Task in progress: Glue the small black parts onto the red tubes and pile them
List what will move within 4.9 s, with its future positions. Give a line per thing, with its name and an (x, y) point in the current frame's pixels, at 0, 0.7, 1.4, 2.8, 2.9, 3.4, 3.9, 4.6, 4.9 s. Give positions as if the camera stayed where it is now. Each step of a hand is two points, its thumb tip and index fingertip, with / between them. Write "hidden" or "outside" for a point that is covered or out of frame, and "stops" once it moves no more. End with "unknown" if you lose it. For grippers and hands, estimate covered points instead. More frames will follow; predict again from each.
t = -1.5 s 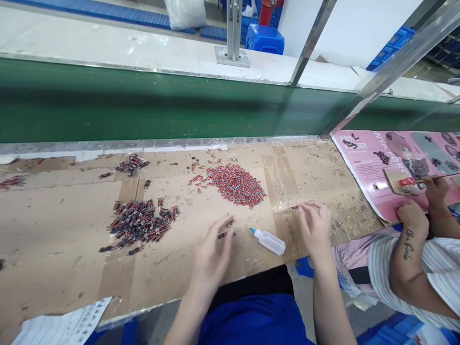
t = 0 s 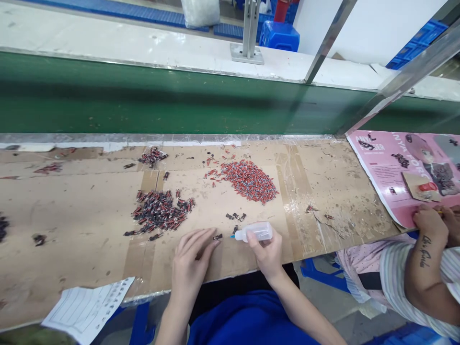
clear glue bottle with blue tip: (254, 233) (241, 233) (243, 232) (301, 235) stops
small black part: (218, 237) (219, 235) (219, 236) (226, 231) (228, 232) (233, 229) stops
small red tube: hidden hidden hidden hidden hidden (257, 205) (245, 223) (239, 223) (238, 225)
left hand: (217, 240)/(216, 230) (216, 238)/(216, 233) (216, 238)/(216, 234) (222, 237)/(225, 232) (224, 237)/(227, 232) (229, 233)/(231, 227) (232, 232)/(235, 226) stops
right hand: (247, 232)/(247, 233) (236, 232)/(237, 234) (238, 232)/(239, 235) (263, 199)/(266, 203) (262, 197)/(265, 200) (259, 206)/(255, 206) (247, 225)/(241, 216) (239, 225)/(234, 224) (238, 227)/(233, 227)

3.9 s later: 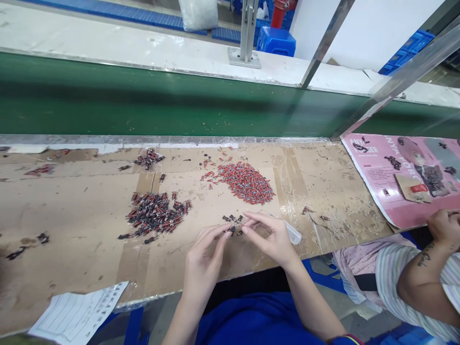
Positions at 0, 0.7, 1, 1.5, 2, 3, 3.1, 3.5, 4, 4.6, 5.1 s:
clear glue bottle with blue tip: (292, 233) (292, 233) (292, 233) (292, 233) (292, 233) (270, 228) (263, 228) (247, 232) stops
small black part: (231, 230) (233, 228) (233, 230) (235, 234) (260, 224) (314, 203) stops
small red tube: (241, 224) (236, 224) (235, 227) (237, 232) (264, 224) (311, 203) stops
left hand: (228, 234)/(231, 228) (230, 235)/(232, 229) (229, 236)/(233, 230) (235, 237)/(234, 233) (253, 237)/(246, 218) (214, 236)/(216, 234) (213, 237)/(215, 231) stops
right hand: (243, 226)/(237, 218) (235, 226)/(231, 226) (234, 229)/(229, 229) (237, 234)/(234, 224) (271, 225)/(264, 223) (259, 233)/(266, 223) (252, 232)/(261, 228) (240, 234)/(242, 229) (236, 234)/(236, 231) (238, 233)/(238, 234) (239, 231)/(239, 234)

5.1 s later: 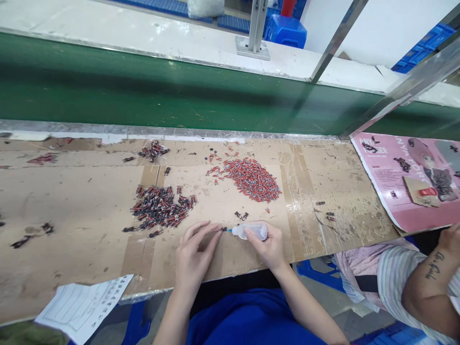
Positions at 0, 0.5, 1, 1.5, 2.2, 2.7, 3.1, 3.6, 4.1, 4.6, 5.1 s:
clear glue bottle with blue tip: (250, 232) (287, 223) hidden hidden hidden hidden (280, 223) (280, 223) (280, 223) (280, 223) (288, 228)
small black part: (224, 229) (223, 229) (221, 228) (225, 226) (224, 227) (232, 228) (236, 233) (241, 235) (250, 233) (327, 192) (327, 192)
small red tube: hidden hidden hidden hidden (246, 214) (235, 226) (238, 230) (243, 233) (247, 233) (326, 190) (326, 190)
small black part: hidden hidden hidden hidden hidden hidden hidden hidden hidden (244, 218) (226, 221)
left hand: (218, 232)/(218, 226) (219, 232)/(220, 225) (217, 233)/(219, 229) (225, 232)/(223, 225) (224, 234)/(223, 228) (232, 235)/(231, 229) (239, 240)/(237, 235) (243, 237)/(243, 236) (251, 237)/(251, 233) (229, 220)/(243, 217) (225, 222)/(224, 223)
right hand: (245, 229)/(245, 232) (281, 223)/(284, 218) (270, 213)/(269, 214) (268, 210)/(263, 208) (249, 213)/(249, 216) (238, 233)/(231, 228) (244, 239)/(236, 241) (244, 238)/(243, 233) (256, 235)/(251, 234) (280, 221)/(286, 214) (276, 232)/(276, 217)

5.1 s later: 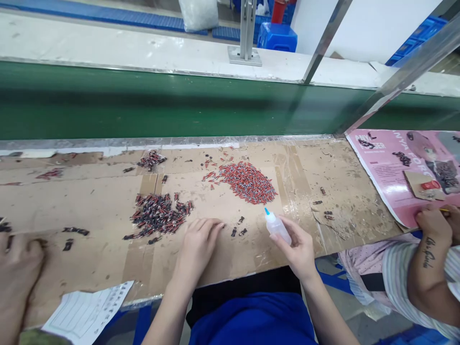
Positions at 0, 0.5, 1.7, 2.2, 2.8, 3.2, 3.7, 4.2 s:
clear glue bottle with blue tip: (277, 228) (255, 223) (243, 222) (243, 222) (221, 221) stops
small black part: (223, 224) (219, 226) (220, 226) (221, 226) (196, 229) (184, 229) (207, 226) (221, 228)
small red tube: hidden hidden hidden hidden hidden hidden (213, 223) (224, 226)
left hand: (221, 225)/(220, 226) (217, 231)/(220, 225) (217, 227)/(219, 228) (216, 227)/(219, 229) (194, 234)/(193, 231) (182, 234)/(184, 227) (204, 233)/(207, 225) (219, 235)/(220, 229)
right hand: (269, 233)/(271, 218) (252, 223)/(255, 219) (238, 221)/(241, 223) (240, 221)/(242, 224) (218, 204)/(222, 200) (215, 182)/(212, 183) (213, 225)/(209, 222) (223, 229)/(218, 232)

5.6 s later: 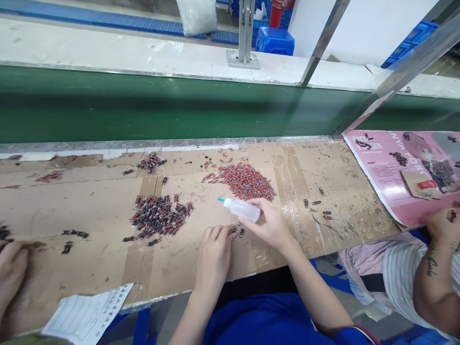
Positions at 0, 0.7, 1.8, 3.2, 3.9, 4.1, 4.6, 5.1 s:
clear glue bottle with blue tip: (242, 209) (271, 218) (259, 231) (249, 226) (250, 226) (253, 224) (220, 228) (220, 228)
small black part: (233, 230) (224, 236) (225, 232) (224, 226) (224, 226) (224, 226) (183, 233) (182, 232)
left hand: (233, 232)/(237, 229) (207, 239)/(229, 232) (220, 236)/(228, 231) (221, 233)/(226, 229) (221, 232)/(224, 228) (219, 231)/(225, 227) (181, 237)/(189, 233) (184, 237)/(188, 230)
right hand: (240, 218)/(244, 205) (275, 210)/(266, 210) (256, 228)/(257, 229) (243, 223)/(245, 227) (246, 222)/(246, 227) (251, 220)/(251, 223) (213, 209)/(216, 204) (210, 177)/(210, 180)

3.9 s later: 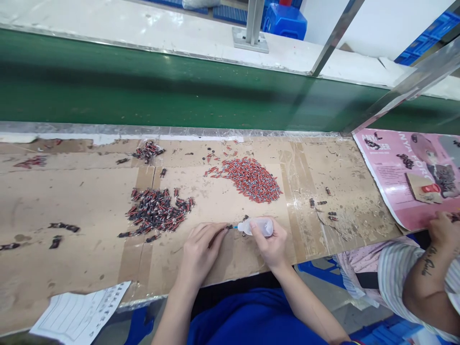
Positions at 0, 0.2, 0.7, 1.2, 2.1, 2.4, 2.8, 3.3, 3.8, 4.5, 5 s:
clear glue bottle with blue tip: (256, 227) (260, 225) (225, 228) (225, 228) (225, 228) (225, 228) (225, 228) (225, 228) (225, 228) (264, 215) (251, 225)
small black part: (229, 226) (229, 226) (187, 234) (187, 232) (224, 234) (230, 238) (237, 234) (267, 226) (336, 199) stops
small red tube: hidden hidden hidden hidden (227, 231) (232, 235) (240, 233) (270, 226) (333, 200) stops
small black part: hidden hidden hidden hidden hidden hidden (249, 209) (249, 209) (247, 207) (218, 231) (223, 227)
left hand: (224, 230)/(228, 227) (223, 230)/(228, 225) (183, 236)/(191, 231) (186, 237)/(190, 228) (223, 237)/(224, 228) (230, 238)/(227, 230) (241, 235)/(238, 229) (264, 233)/(267, 228) (245, 207)/(249, 209) (214, 235)/(219, 230) (219, 232)/(222, 221)
right hand: (251, 222)/(251, 227) (257, 221)/(256, 224) (217, 208)/(220, 201) (213, 172)/(213, 175) (228, 229)/(221, 230) (233, 232)/(224, 233) (241, 232)/(235, 225) (268, 232)/(264, 224) (278, 222)/(277, 213) (256, 217)/(258, 208) (244, 222)/(248, 223)

